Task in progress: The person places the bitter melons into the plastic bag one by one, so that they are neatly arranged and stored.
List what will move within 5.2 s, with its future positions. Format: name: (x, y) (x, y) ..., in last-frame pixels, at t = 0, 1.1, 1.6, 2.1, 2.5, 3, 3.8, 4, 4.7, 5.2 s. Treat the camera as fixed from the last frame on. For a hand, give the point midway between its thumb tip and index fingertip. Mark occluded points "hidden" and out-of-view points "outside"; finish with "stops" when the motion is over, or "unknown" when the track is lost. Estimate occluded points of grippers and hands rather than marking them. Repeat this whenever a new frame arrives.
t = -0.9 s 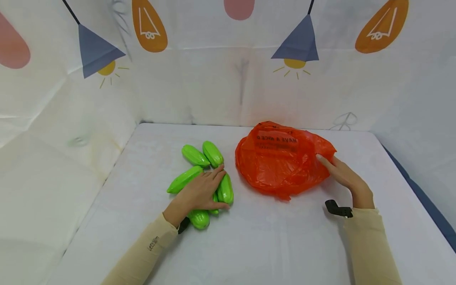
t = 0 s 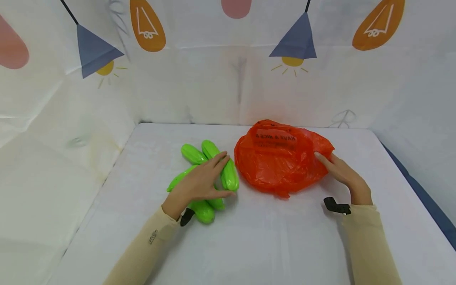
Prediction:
green bitter melon: (229, 174) (275, 154) (279, 154) (279, 150) (275, 156) (271, 160) (274, 161) (273, 161) (270, 160) (269, 158)
left hand: (232, 177) (280, 154) (285, 153) (284, 150) (279, 156) (273, 164) (276, 164) (275, 160) (278, 155) (262, 143)

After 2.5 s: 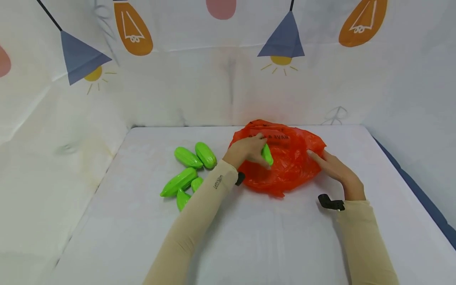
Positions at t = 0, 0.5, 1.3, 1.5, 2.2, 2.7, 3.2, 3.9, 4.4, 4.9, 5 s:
left hand: (271, 155) (265, 163) (269, 163) (268, 160) (270, 154) (252, 143) (224, 142) (189, 156) (184, 155) (187, 157) (188, 158)

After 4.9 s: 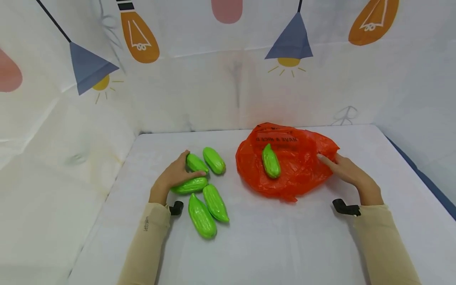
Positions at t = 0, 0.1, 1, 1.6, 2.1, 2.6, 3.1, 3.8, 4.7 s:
green bitter melon: (197, 164) (199, 165) (202, 167) (202, 165) (203, 160) (211, 162) (213, 161) (224, 163) (277, 150)
green bitter melon: (215, 203) (215, 203) (215, 203) (215, 203) (215, 203) (215, 203) (215, 203) (215, 203) (248, 201)
green bitter melon: (202, 217) (202, 217) (202, 217) (202, 217) (202, 217) (202, 217) (204, 217) (210, 214) (225, 218)
left hand: (195, 162) (197, 163) (204, 165) (202, 163) (204, 160) (212, 162) (214, 161) (225, 164) (279, 149)

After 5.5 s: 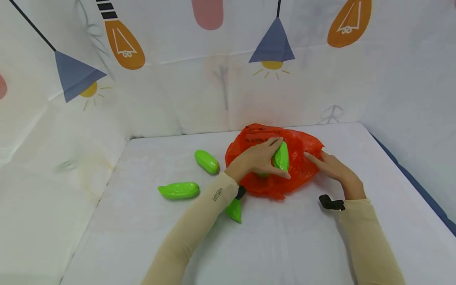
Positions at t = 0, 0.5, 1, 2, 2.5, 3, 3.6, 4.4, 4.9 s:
green bitter melon: (281, 158) (277, 158) (274, 158) (265, 161) stops

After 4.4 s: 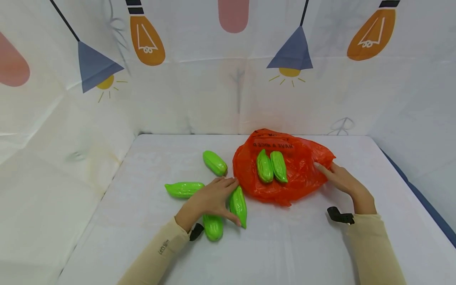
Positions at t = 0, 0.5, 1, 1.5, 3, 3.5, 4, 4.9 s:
green bitter melon: (238, 206) (238, 206) (233, 200) (235, 196) (263, 177) (277, 166) (287, 160) (294, 166)
left hand: (241, 204) (242, 207) (239, 200) (240, 197) (269, 178) (285, 165) (296, 157) (302, 165)

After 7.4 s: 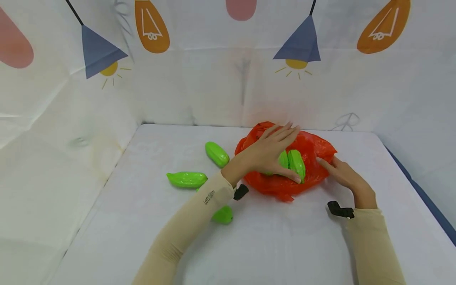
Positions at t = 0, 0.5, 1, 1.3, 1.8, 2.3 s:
left hand: (304, 154) (277, 156) (248, 160) (243, 165) (241, 173) (225, 169)

